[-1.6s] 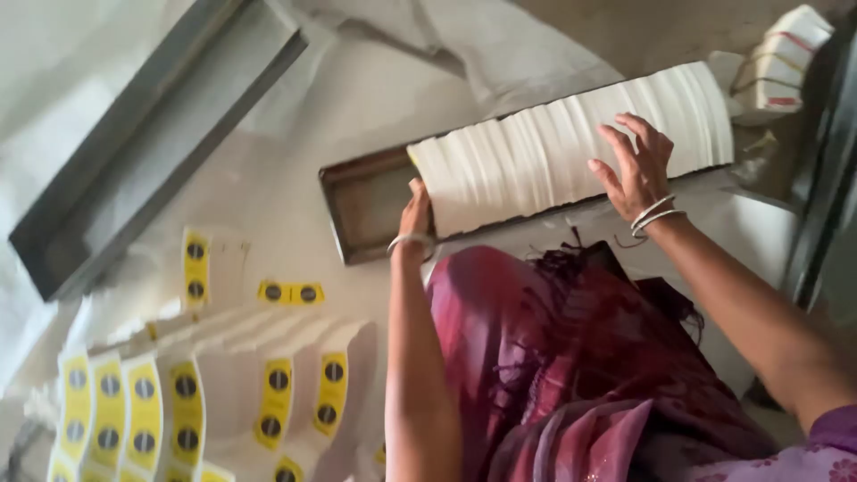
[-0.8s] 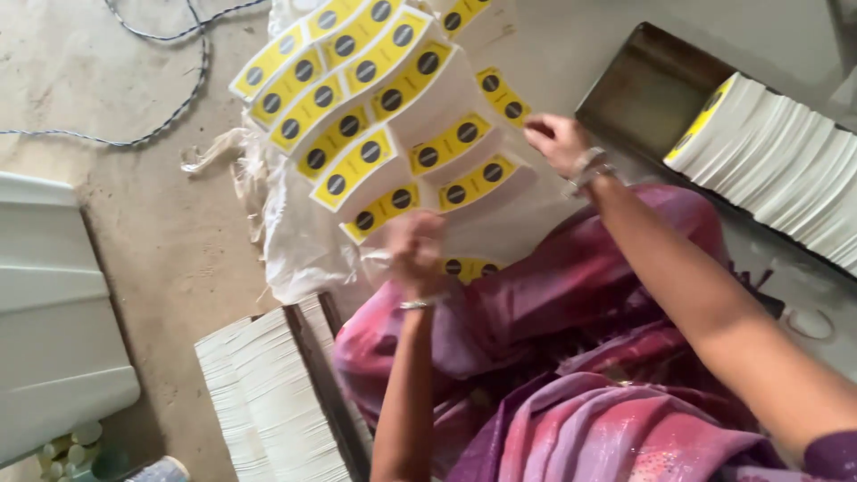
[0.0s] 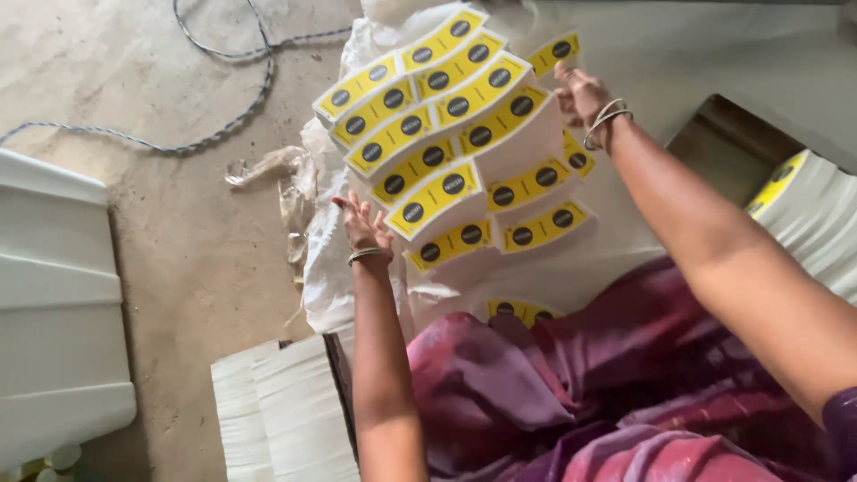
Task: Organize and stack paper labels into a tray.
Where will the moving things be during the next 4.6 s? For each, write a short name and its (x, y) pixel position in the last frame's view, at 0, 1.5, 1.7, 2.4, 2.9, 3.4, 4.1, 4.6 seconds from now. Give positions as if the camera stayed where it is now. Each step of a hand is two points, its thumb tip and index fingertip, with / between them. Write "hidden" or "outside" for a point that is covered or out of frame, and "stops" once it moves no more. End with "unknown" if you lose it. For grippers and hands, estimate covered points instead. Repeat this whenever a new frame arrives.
thick stack of yellow Nescafe labels: (502, 120) hidden hidden hidden (532, 124) (518, 145) stops
small stack of yellow Nescafe labels: hidden hidden hidden (590, 270) (599, 285) stops
left hand: (334, 200)/(350, 195) (542, 155)/(572, 123) (540, 146)/(570, 120) (551, 147)/(578, 115) (505, 109)/(520, 68) (521, 101)/(533, 78) (551, 64)/(535, 89) (549, 67)/(535, 91)
right hand: (562, 70)/(556, 82) (541, 172)/(547, 165) (533, 184)/(541, 160) (599, 264)/(604, 240) (544, 125)/(559, 135) (543, 115)/(549, 121) (526, 154)/(545, 130) (525, 151)/(548, 137)

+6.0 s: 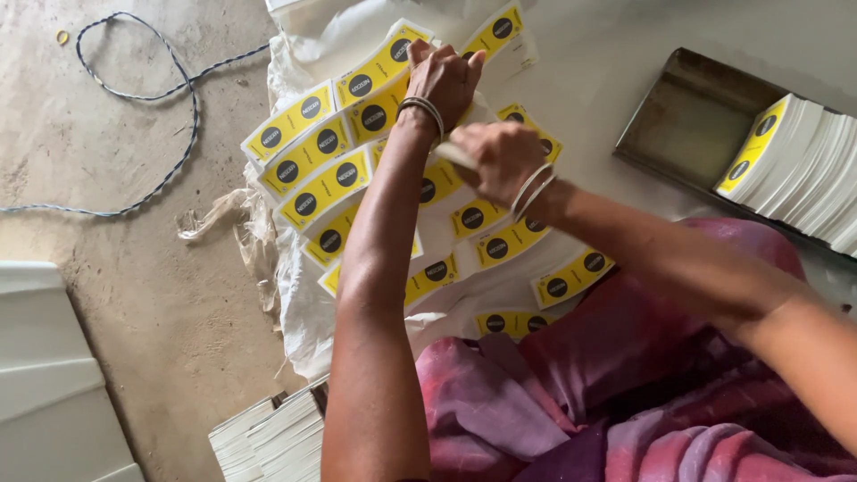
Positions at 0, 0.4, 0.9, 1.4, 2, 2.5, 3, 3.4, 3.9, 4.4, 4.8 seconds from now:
thick stack of yellow Nescafe labels: (449, 174) (479, 179) (471, 175) (482, 196) (545, 224) (521, 230) (432, 263) (481, 246) (461, 238) (505, 248) (550, 302)
stack of yellow Nescafe labels: (335, 236) (336, 244) (357, 228) (383, 224) (407, 209) (395, 217) (397, 225) (438, 226) (421, 228) (464, 258) (511, 304)
left hand: (483, 53)/(465, 85) (479, 60)/(466, 84) (453, 280)/(413, 182) (453, 290)/(417, 191) (443, 275)/(392, 193) (427, 256)/(364, 224) (382, 229)/(372, 223) (402, 212)/(388, 203) (398, 221)/(384, 226) (434, 254)/(429, 236) (538, 323)/(497, 290)
right hand: (450, 166)/(455, 137) (499, 170)/(503, 155) (483, 165)/(493, 139) (496, 187)/(497, 161) (572, 217)/(553, 200) (514, 222)/(483, 196) (437, 266)/(447, 230) (472, 230)/(461, 228) (459, 233)/(453, 229) (500, 241)/(482, 237) (544, 307)/(527, 293)

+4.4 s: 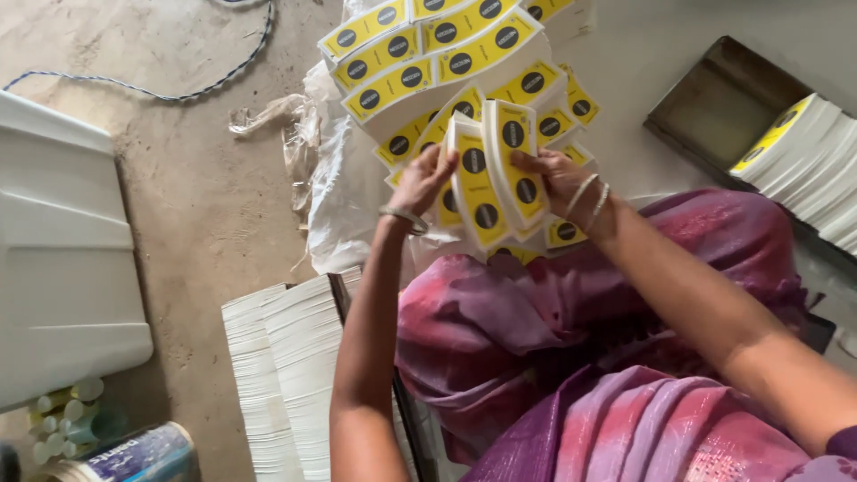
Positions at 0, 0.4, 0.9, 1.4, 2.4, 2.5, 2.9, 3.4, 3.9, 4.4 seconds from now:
thick stack of yellow Nescafe labels: (518, 163) (547, 218) (577, 223) (535, 226) (460, 219) (433, 231) (479, 229) (547, 221) (632, 161) (564, 92)
stack of yellow Nescafe labels: (475, 187) (511, 228) (515, 241) hidden hidden hidden hidden hidden hidden hidden
small stack of yellow Nescafe labels: (566, 232) (566, 232) hidden hidden (554, 237) (561, 240) (567, 179) hidden hidden hidden
left hand: (456, 156)/(452, 149) (534, 226)/(504, 198) (500, 233)/(515, 220) (499, 220)/(511, 216) (471, 231)/(466, 209) (444, 238)/(439, 216) (480, 230)/(463, 219) (549, 218)/(522, 180) (617, 184)/(626, 122) (523, 280)/(524, 257)
right hand: (516, 152)/(500, 153) (542, 217)/(528, 211) (574, 221)/(554, 207) (530, 221)/(534, 196) (553, 245)/(537, 225) (552, 241)/(538, 224) (561, 175)/(548, 169) (544, 228)/(526, 226) (621, 198)/(631, 105) (596, 121)/(578, 50)

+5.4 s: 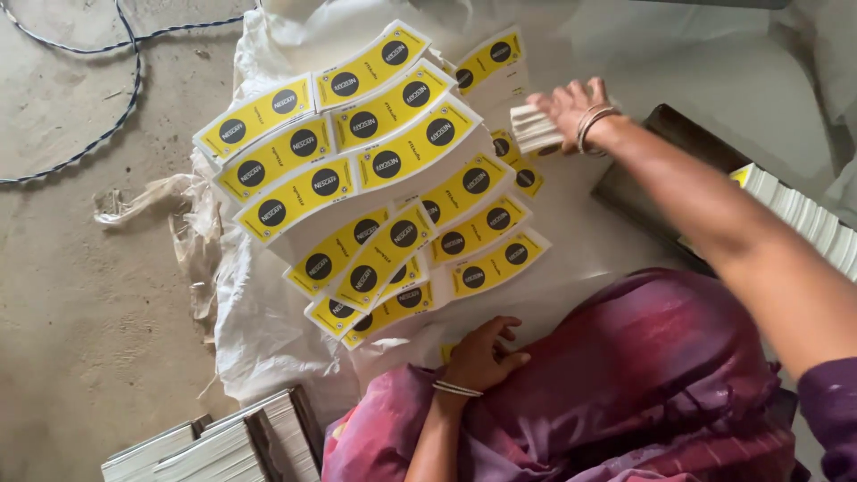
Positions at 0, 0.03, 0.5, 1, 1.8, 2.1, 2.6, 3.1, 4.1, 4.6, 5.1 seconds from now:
thick stack of yellow Nescafe labels: (538, 129) (536, 135) (588, 90) (524, 126) (709, 171) (715, 176) (697, 178) (722, 187) (678, 174) stops
thin stack of yellow Nescafe labels: (383, 254) (383, 254) (383, 254) (383, 254) (383, 254) (383, 254) (383, 254) (383, 254) (383, 254) (383, 254) (361, 226)
left hand: (526, 361)/(516, 324) (526, 361)/(515, 324) (525, 360)/(515, 321) (524, 360)/(515, 321) (522, 348)/(518, 318) (525, 349)/(519, 320) (517, 347)/(511, 319) (512, 345)/(508, 319) (512, 344)/(505, 317) (401, 283)/(400, 281) (315, 216)/(295, 214)
right hand: (568, 156)/(532, 102) (566, 157)/(528, 99) (558, 137)/(522, 104) (549, 146)/(538, 96) (649, 179)/(712, 179) (625, 172)/(665, 141) (628, 170)/(637, 154) (673, 242)/(650, 194) (659, 190)/(665, 179) (487, 192)/(486, 184) (370, 196)/(401, 158)

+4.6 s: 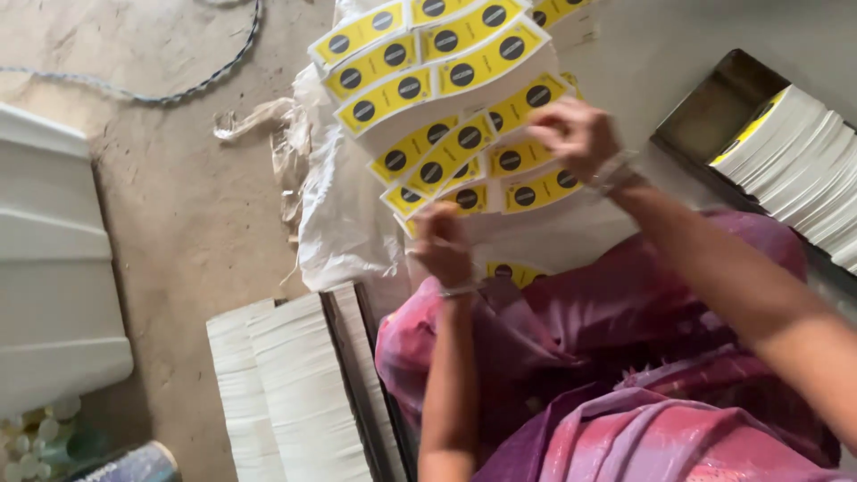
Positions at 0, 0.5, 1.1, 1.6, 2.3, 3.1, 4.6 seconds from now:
thin stack of yellow Nescafe labels: (450, 154) (418, 151) (409, 145) (395, 150) (426, 142) (475, 190) (519, 267)
thin stack of yellow Nescafe labels: (408, 195) hidden hidden hidden (410, 142) (438, 204) hidden
left hand: (447, 208)/(446, 206) (377, 153)/(359, 153) (381, 164)/(364, 151) (374, 154)/(353, 146) (411, 166)/(356, 138) (454, 186)/(453, 179) (483, 229)/(465, 190)
right hand: (534, 127)/(534, 122) (426, 134)/(457, 99) (417, 102)/(443, 87) (414, 113)/(421, 101) (445, 123)/(445, 120) (479, 167)/(488, 151) (519, 249)/(514, 234)

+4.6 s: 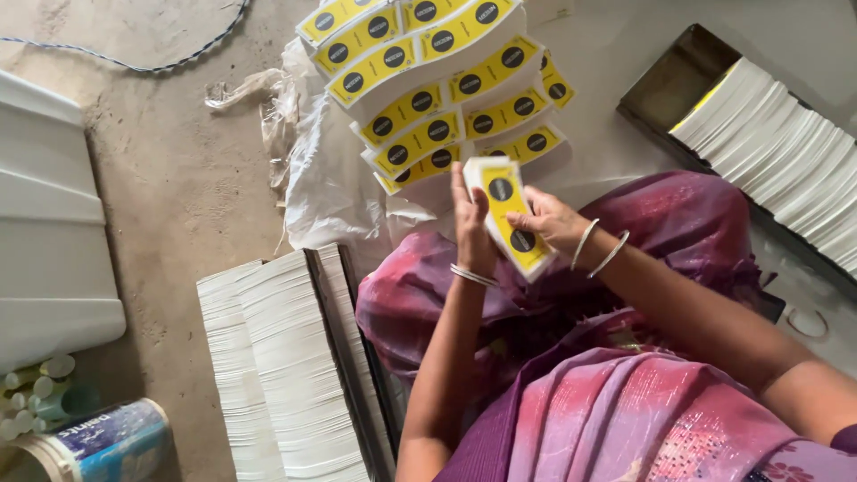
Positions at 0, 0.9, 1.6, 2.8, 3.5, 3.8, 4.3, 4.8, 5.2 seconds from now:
thin stack of yellow Nescafe labels: (510, 214) (614, 159) (571, 120) stops
curved stack of yellow Nescafe labels: (465, 28) (465, 28) (465, 28) (445, 43) (460, 45) (446, 57) (451, 59) (649, 89) (600, 134)
left hand: (476, 190)/(459, 158) (461, 141)/(451, 122) outside/(394, 8) (463, 29)/(454, 7) (430, 109)/(426, 18) (422, 127)/(401, 36) (425, 129)/(406, 42) (425, 117)/(396, 27) (428, 122)/(399, 28)
right hand: (510, 216)/(505, 204) (609, 156)/(612, 154) (512, 25)/(522, 14) (455, 51)/(463, 25) (479, 17)/(489, 13) (447, 55)/(460, 41) (471, 43)/(474, 41) (683, 72)/(691, 67) (581, 115)/(580, 102)

